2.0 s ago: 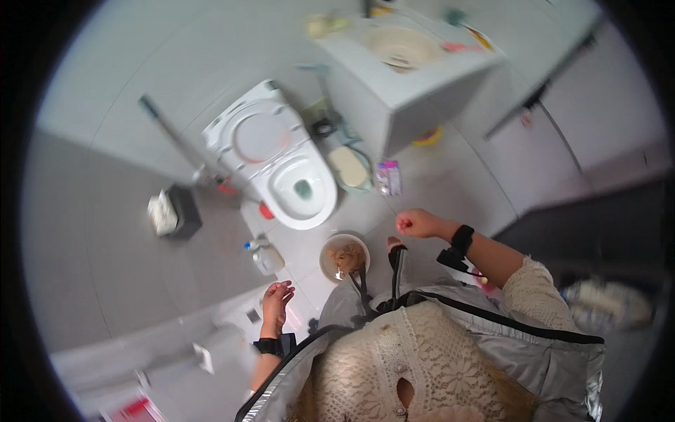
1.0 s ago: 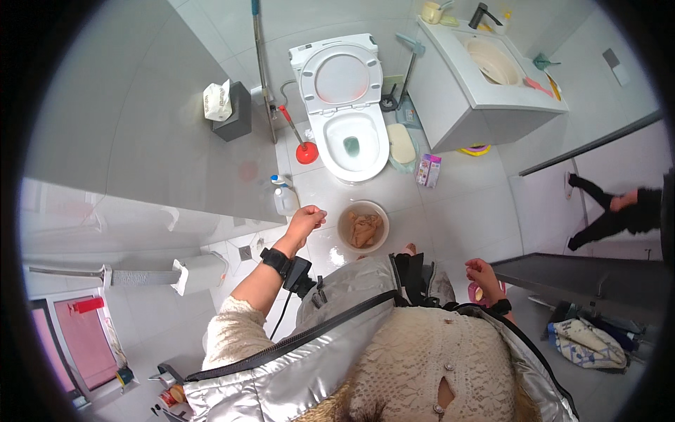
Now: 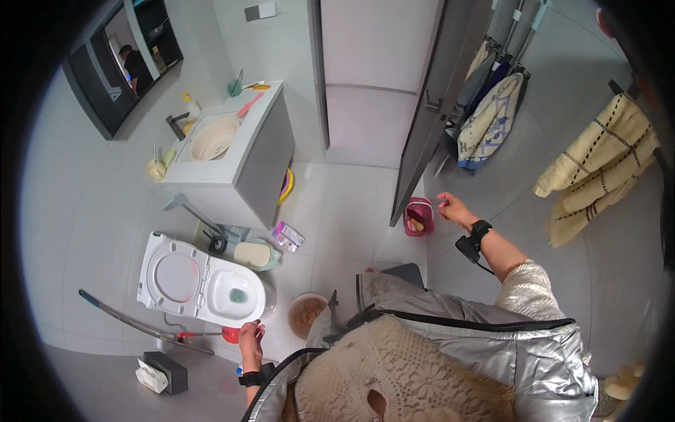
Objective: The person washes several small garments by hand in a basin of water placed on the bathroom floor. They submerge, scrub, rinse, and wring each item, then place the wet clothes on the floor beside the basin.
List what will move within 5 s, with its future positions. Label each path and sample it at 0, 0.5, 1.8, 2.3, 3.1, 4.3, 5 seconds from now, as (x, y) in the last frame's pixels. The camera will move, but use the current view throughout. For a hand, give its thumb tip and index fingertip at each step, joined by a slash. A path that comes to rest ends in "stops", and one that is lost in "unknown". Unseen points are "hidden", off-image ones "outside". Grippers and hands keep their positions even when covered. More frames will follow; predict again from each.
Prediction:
dark gray door: (436, 105) (436, 105) (423, 81) (405, 2) (405, 2) (374, 33) (369, 56)
cream cloth: (480, 58) (480, 58) (480, 58) (476, 60) (420, 55) (282, 175) (280, 170)
left hand: (251, 319)/(251, 321) (259, 283)/(259, 284) (260, 189)/(261, 190) (262, 187)/(262, 188) (299, 153)/(301, 152) (282, 167)/(279, 168) (268, 158)/(275, 158)
right hand: (438, 209)/(434, 197) (452, 182)/(448, 172) (441, 97)/(438, 88) (466, 59)/(471, 61) (424, 56)/(431, 59) (364, 91)/(361, 79) (320, 165)/(306, 158)

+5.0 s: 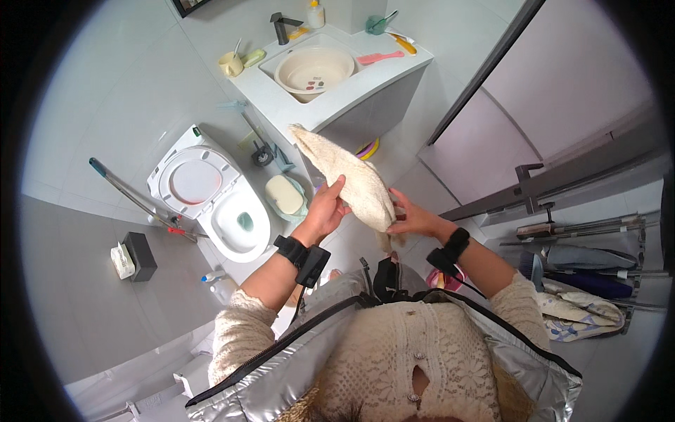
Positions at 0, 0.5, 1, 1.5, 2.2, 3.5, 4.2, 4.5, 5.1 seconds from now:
dark gray door: (564, 181) (564, 181) (564, 181) (564, 181) (564, 181) (546, 164) (520, 147) (519, 144) (491, 134)
cream cloth: (353, 181) (395, 232) (440, 201) (486, 185) (483, 125) (483, 125) hidden hidden hidden
left hand: (340, 177)/(351, 176) (324, 219)/(329, 220) (310, 235)/(317, 237) (317, 256)/(322, 257) (321, 211)/(327, 214) (267, 266)/(273, 265) (259, 327)/(262, 321) (251, 325)/(254, 320) (215, 310)/(218, 308)
right hand: (392, 228)/(388, 199) (399, 227)/(393, 222) (447, 203)/(438, 197) (485, 186)/(488, 184) (506, 236)/(506, 235) (525, 183)/(533, 163) (509, 104)/(516, 91) (500, 107)/(509, 91) (336, 213)/(326, 201)

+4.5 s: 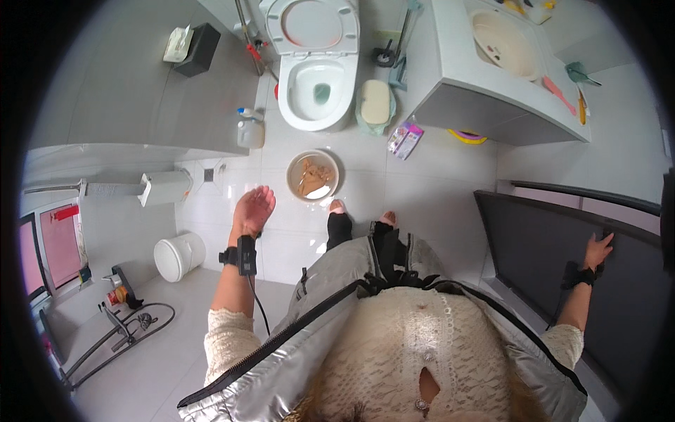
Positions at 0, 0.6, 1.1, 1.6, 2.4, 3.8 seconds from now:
dark gray door: (570, 264) (560, 232) stops
left hand: (255, 190)/(261, 188) (231, 148)/(236, 149) (254, 157)/(256, 158) (283, 189)/(286, 187) (318, 183)/(318, 182) (314, 181)/(316, 180)
right hand: (595, 235)/(610, 234) (421, 166)/(423, 147) (347, 161)/(346, 155) (331, 188)/(329, 181) (323, 184)/(317, 181) (320, 185)/(318, 175)

